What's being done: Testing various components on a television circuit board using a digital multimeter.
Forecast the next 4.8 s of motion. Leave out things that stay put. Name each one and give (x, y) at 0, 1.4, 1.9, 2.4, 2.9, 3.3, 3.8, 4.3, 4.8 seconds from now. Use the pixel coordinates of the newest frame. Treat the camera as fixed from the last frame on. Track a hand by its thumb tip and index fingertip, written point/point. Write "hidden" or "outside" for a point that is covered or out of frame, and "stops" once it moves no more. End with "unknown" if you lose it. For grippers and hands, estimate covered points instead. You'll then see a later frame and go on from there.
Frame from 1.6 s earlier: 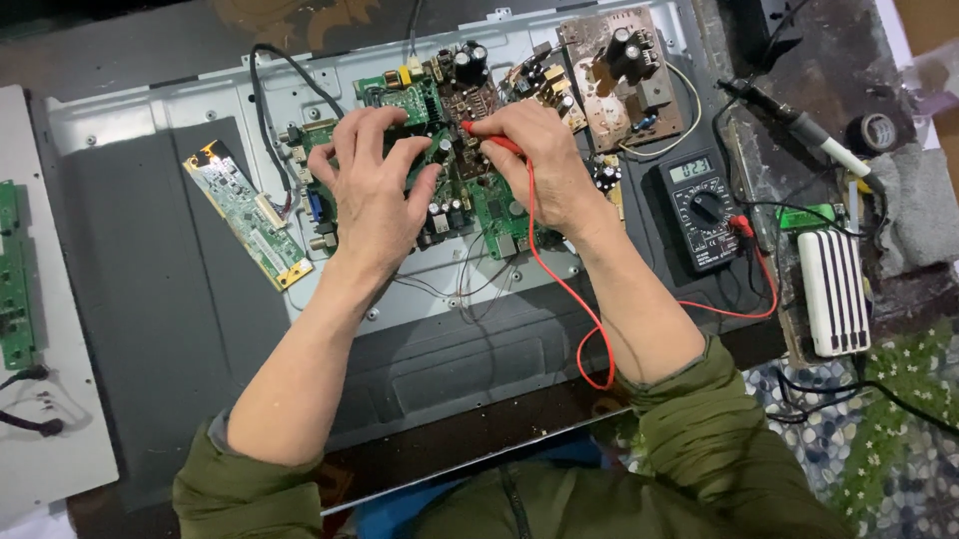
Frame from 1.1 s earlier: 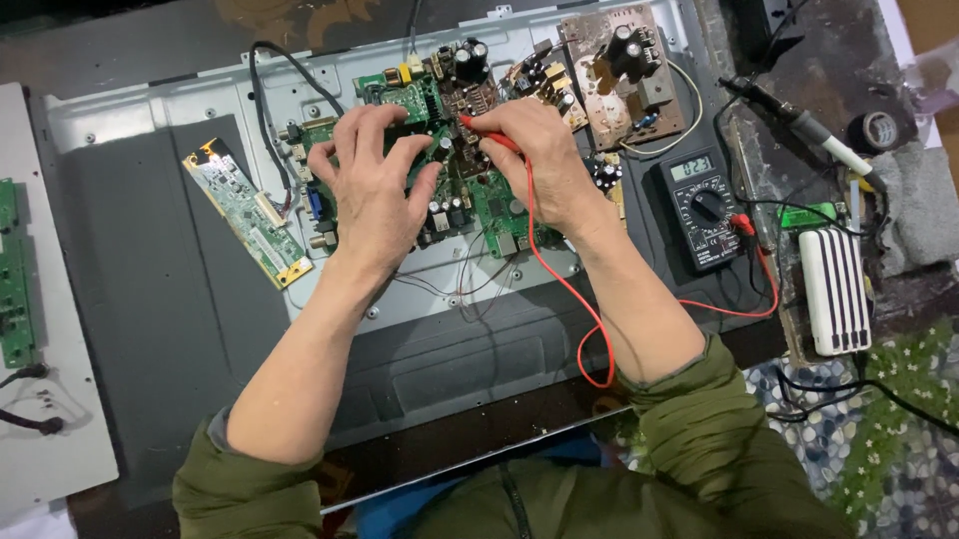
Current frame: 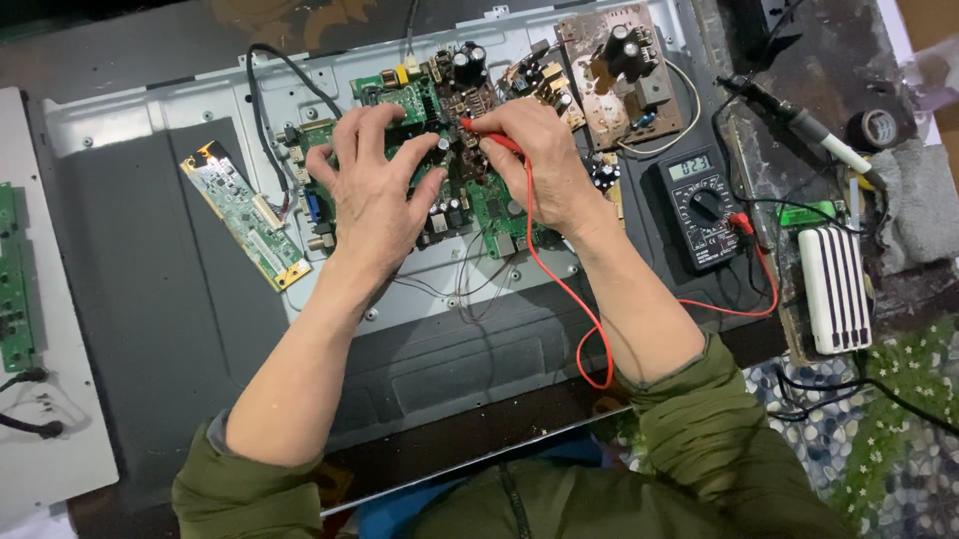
red multimeter test probe: (490, 135) (494, 137) (495, 138) (494, 137) (493, 137) (493, 140) (507, 132) (513, 139) (512, 131)
left hand: (439, 168)/(432, 144) (439, 165)/(430, 145) (437, 165)/(430, 146) (437, 167)/(430, 145) (438, 165)/(429, 146) (438, 163)/(424, 145) (420, 151)/(406, 136) (418, 154)/(408, 148) (421, 157)/(408, 148)
right hand: (482, 142)/(473, 130) (484, 141)/(482, 135) (483, 142)/(483, 138) (484, 140)/(481, 134) (484, 144)/(483, 138) (483, 139)/(484, 139) (497, 135)/(503, 132) stops

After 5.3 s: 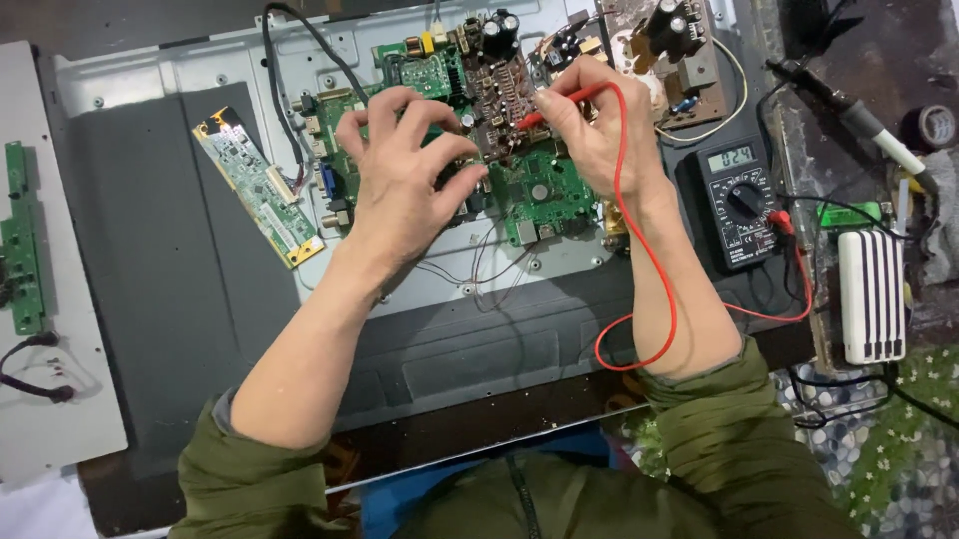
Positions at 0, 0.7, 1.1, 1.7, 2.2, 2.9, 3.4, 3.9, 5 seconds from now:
red multimeter test probe: (557, 103) (554, 106) (557, 107) (562, 115) (561, 112) (572, 100) (556, 117) (543, 127) (535, 134)
left hand: (488, 165)/(467, 157) (487, 177)/(473, 153) (493, 191)/(486, 152) stops
right hand: (538, 91)/(553, 110) (531, 100)/(547, 112) (539, 97)/(551, 112) (548, 98)/(562, 121) (543, 96)/(558, 118) (556, 86)/(558, 112) (528, 107)/(543, 123) (515, 123)/(532, 134) (504, 134)/(526, 144)

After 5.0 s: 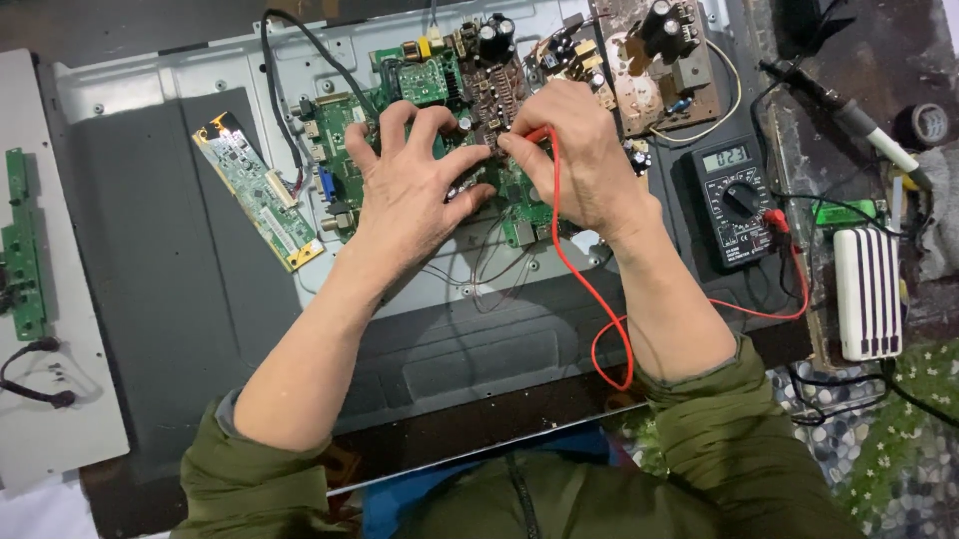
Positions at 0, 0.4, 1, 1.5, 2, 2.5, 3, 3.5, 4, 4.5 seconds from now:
red multimeter test probe: (530, 136) (534, 136) (539, 131) (536, 133) (530, 137) (536, 130) (551, 108) (543, 109) stops
right hand: (500, 137)/(522, 146) (503, 135)/(525, 146) (509, 127)/(524, 137) (506, 132)/(525, 139) (500, 136)/(522, 145) (504, 132)/(519, 138) (532, 96)/(533, 115) (521, 102)/(523, 112) (520, 110)/(520, 111) (515, 113)/(517, 114)

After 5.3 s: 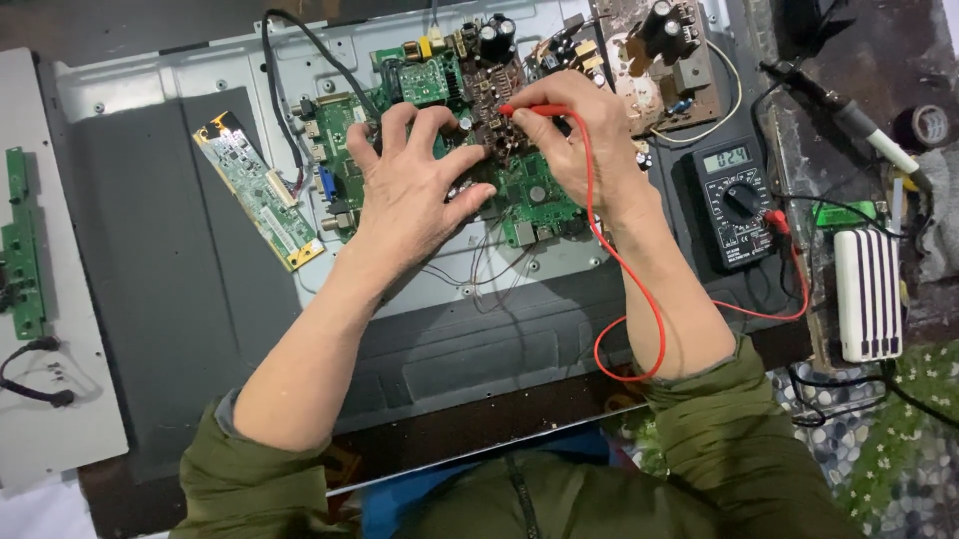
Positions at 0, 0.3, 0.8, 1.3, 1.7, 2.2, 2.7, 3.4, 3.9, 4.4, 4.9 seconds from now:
red multimeter test probe: (535, 109) (532, 112) (530, 114) (526, 113) (525, 115) (536, 104) (560, 105) (548, 115) (536, 124) stops
right hand: (513, 111)/(508, 103) (513, 112)/(507, 105) (512, 114)/(506, 109) (507, 115)/(501, 110) (505, 117)/(500, 110) (516, 102)/(510, 98) (538, 88)/(545, 114) (524, 105)/(531, 130) (513, 117)/(523, 132) (519, 110)/(520, 134) (515, 118)/(524, 131)

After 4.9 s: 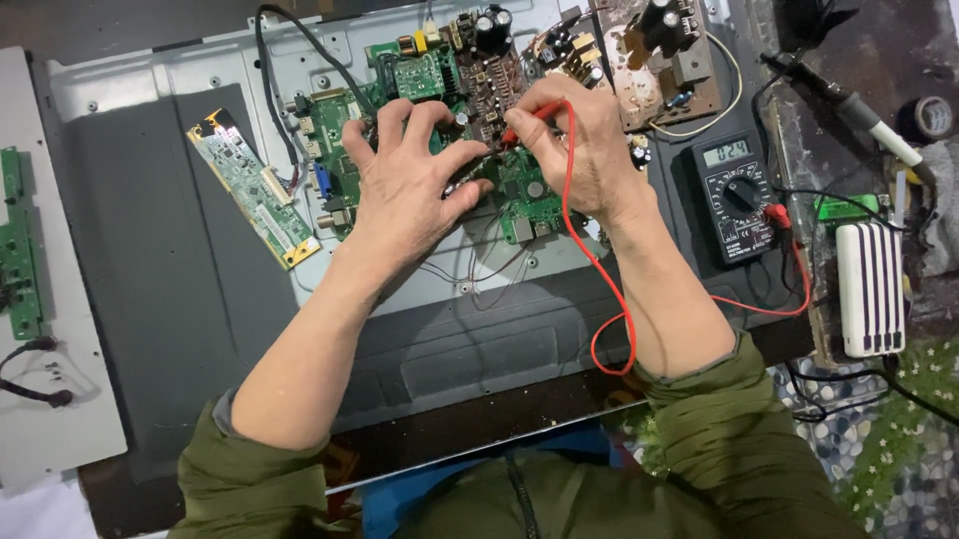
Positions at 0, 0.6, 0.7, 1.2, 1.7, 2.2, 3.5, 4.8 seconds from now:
red multimeter test probe: (533, 118) (548, 110) (549, 112) (545, 111) (547, 108) (545, 108) (548, 167) (561, 192)
left hand: (484, 188)/(479, 154) (486, 186)/(479, 153) (486, 186)/(479, 153) (485, 185)/(478, 152) (486, 184)/(479, 152) (486, 185)/(479, 150) (500, 149)/(487, 158) (503, 152)/(489, 158)
right hand: (511, 112)/(520, 126) (520, 99)/(526, 126) (524, 99)/(535, 128) (520, 98)/(528, 122) (521, 96)/(530, 113) (522, 96)/(528, 115) (540, 165)/(536, 155) (552, 183)/(550, 194)

